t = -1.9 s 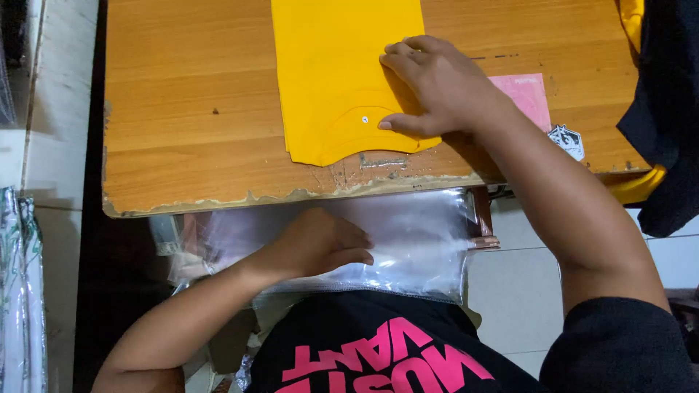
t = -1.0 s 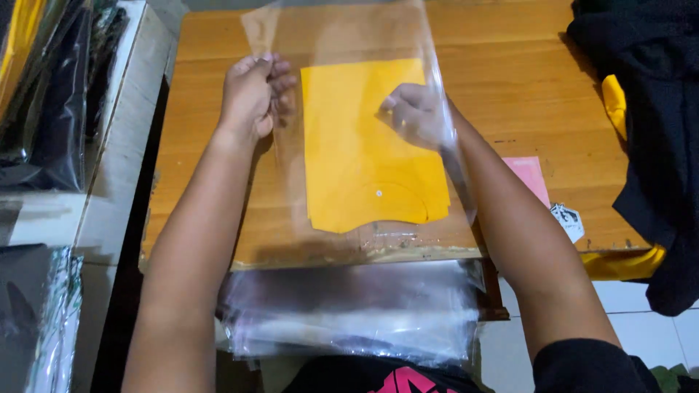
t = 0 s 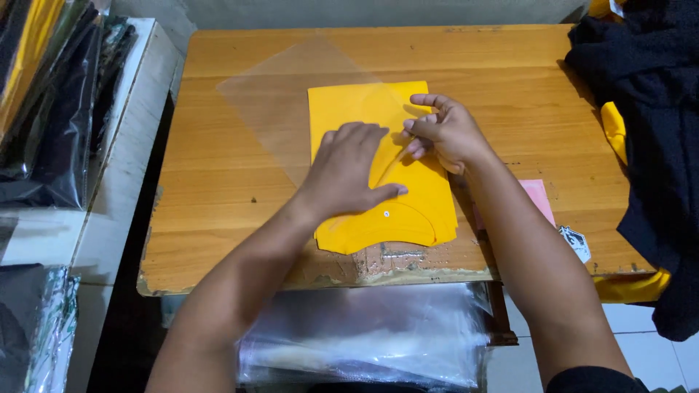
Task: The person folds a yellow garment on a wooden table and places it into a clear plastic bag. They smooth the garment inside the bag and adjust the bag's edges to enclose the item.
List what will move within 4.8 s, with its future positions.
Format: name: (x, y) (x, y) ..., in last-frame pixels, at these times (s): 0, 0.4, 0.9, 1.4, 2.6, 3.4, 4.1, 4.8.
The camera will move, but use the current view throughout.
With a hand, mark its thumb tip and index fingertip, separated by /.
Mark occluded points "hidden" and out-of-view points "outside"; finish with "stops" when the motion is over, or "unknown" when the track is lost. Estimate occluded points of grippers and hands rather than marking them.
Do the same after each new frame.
clear plastic bag: (322, 126) (320, 123) (318, 124) (324, 116) (392, 79) (381, 113) (375, 133) (383, 120)
left hand: (399, 190)/(386, 131) (380, 176)/(374, 131) (379, 172)/(371, 134) (353, 132)/(350, 130) (375, 137)/(369, 116) (385, 212)/(354, 189) (395, 201)/(399, 197) (388, 185)/(370, 181)
right hand: (408, 124)/(417, 99) (396, 141)/(409, 91) (399, 137)/(413, 84) (402, 134)/(420, 81) (429, 103)/(421, 61) (361, 177)/(350, 138) (390, 191)/(355, 146) (372, 174)/(371, 107)

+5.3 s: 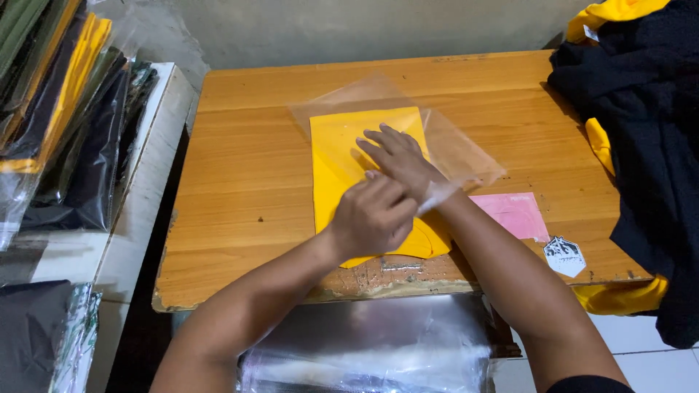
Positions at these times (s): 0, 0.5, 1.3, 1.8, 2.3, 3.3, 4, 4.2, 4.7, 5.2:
clear plastic bag: (395, 153) (401, 156) (371, 155) (376, 153) (379, 153) (378, 151) (377, 149) (378, 149) (387, 155) (388, 157)
left hand: (409, 207)/(405, 212) (405, 231)/(405, 232) (389, 210)/(384, 212) (396, 223)/(392, 220) (306, 128)/(297, 141) (286, 128)/(289, 140) (285, 129)/(287, 136) (287, 128)/(283, 128) (299, 127)/(291, 118) (316, 145)/(320, 133)
right hand: (367, 178)/(358, 143) (358, 158)/(360, 118) (314, 143)/(307, 111) (323, 143)/(343, 87) (327, 130)/(348, 106) (309, 158)/(357, 105) (307, 153)/(348, 103) (309, 152)/(344, 106) (319, 142)/(318, 134) (322, 142)/(323, 139)

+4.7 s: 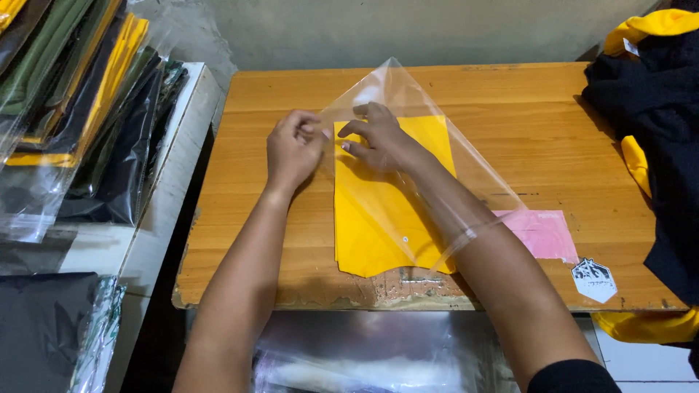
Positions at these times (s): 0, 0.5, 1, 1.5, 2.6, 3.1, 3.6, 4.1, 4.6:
clear plastic bag: (413, 164) (415, 166) (412, 168) (412, 166) (403, 161) (443, 142) (440, 145) (419, 154) (416, 155)
left hand: (326, 131)/(319, 122) (342, 150)/(348, 139) (326, 156)/(325, 153) (325, 142)/(312, 118) (297, 121)/(289, 105) (301, 128)/(300, 115) (308, 134)/(304, 121) (349, 142)/(339, 142) (448, 250)/(433, 230)
right hand: (344, 147)/(343, 139) (347, 147)/(348, 144) (347, 144)/(342, 142) (349, 147)/(344, 142) (340, 144)/(342, 134) (390, 106)/(392, 99) (385, 114)/(386, 101) (353, 143)/(354, 116) (343, 158)/(353, 123)

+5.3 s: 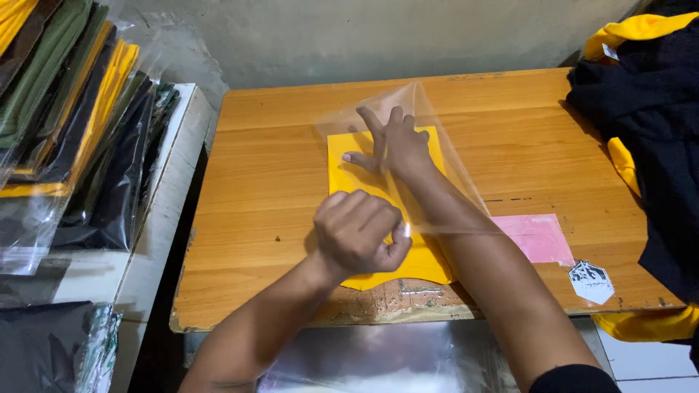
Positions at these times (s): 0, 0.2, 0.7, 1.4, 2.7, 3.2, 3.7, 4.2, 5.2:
yellow folded shirt: (389, 204) (389, 204) (389, 204) (389, 204) (389, 204) (397, 208) (430, 204) (418, 208) (392, 205)
clear plastic bag: (402, 164) (393, 152) (279, 151) (330, 110) (324, 111) (320, 114) (328, 121) (320, 122) (291, 110)
left hand: (393, 225)/(394, 225) (369, 202)/(369, 205) (323, 164)/(319, 163) (316, 152)/(324, 151) (300, 155)/(324, 118) (312, 156)/(333, 121) (398, 183)/(370, 135) (391, 187)/(364, 137) (314, 149)/(277, 112)
right hand: (347, 156)/(363, 110) (347, 158)/(353, 112) (318, 183)/(328, 168) (346, 164)/(352, 109) (415, 181)/(445, 167) (431, 202)/(426, 156) (466, 188)/(456, 158) (415, 191)/(408, 167) (380, 191)/(378, 178)

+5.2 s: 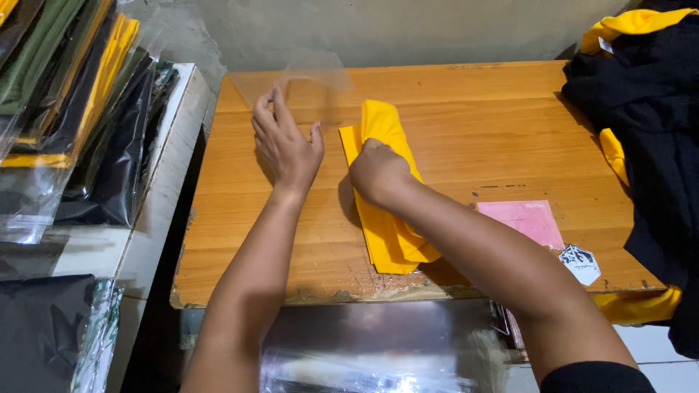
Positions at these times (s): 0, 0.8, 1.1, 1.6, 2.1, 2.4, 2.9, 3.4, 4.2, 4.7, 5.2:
yellow folded shirt: (389, 190) (374, 193) (370, 193) (370, 194) (374, 193) (375, 194) (378, 194) (380, 197) (386, 193) (390, 199) (385, 204)
clear plastic bag: (293, 90) (293, 97) (293, 96) (290, 95) (295, 92) (298, 95) (300, 97) (300, 90) (305, 92) (337, 96) (335, 98)
left hand: (314, 130)/(279, 91) (332, 155)/(306, 106) (335, 155)/(307, 105) (333, 139)/(305, 106) (290, 121)/(300, 108) (304, 129)/(306, 110) (330, 134)/(317, 113) (338, 146)/(317, 114) (314, 144)/(312, 105) (337, 127)/(349, 125) (333, 133)/(341, 132)
right hand: (378, 176)/(376, 163) (349, 174)/(346, 155) (338, 178)/(339, 160) (339, 189)/(348, 169) (344, 192)/(349, 175) (341, 192)/(340, 175) (345, 187)/(350, 186) (356, 132)/(362, 116) (366, 145)/(367, 136) (364, 150)/(359, 137) (340, 214)/(345, 181)

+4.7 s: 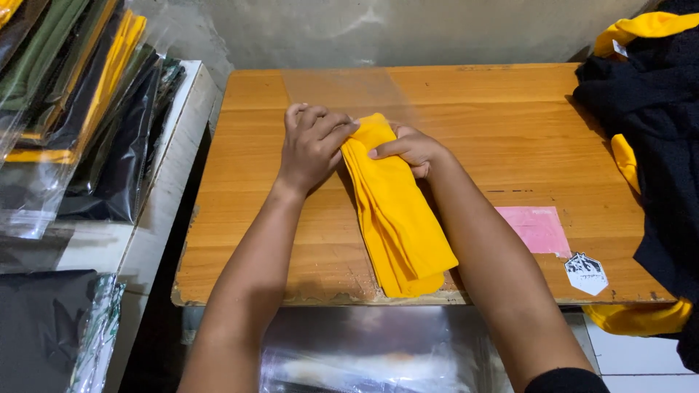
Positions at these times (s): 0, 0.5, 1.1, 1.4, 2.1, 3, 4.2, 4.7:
yellow folded shirt: (395, 203) (391, 208) (390, 208) (407, 206) (416, 191) (414, 175) (402, 136) (396, 135)
clear plastic bag: (344, 98) (342, 100) (342, 99) (339, 97) (371, 116) (409, 145) (388, 136) (390, 134)
left hand: (343, 129)/(356, 128) (339, 135)/(348, 134) (341, 136)/(348, 134) (343, 140)/(346, 127) (370, 152)/(392, 151) (419, 246)/(427, 237) (354, 152)/(359, 167) (353, 150)/(359, 162)
right hand: (371, 153)/(366, 140) (344, 217)/(350, 184) (345, 183)/(363, 165) (383, 165)/(374, 149) (405, 160)/(390, 122) (413, 152)/(407, 121) (424, 167)/(421, 127) (395, 160)/(411, 123)

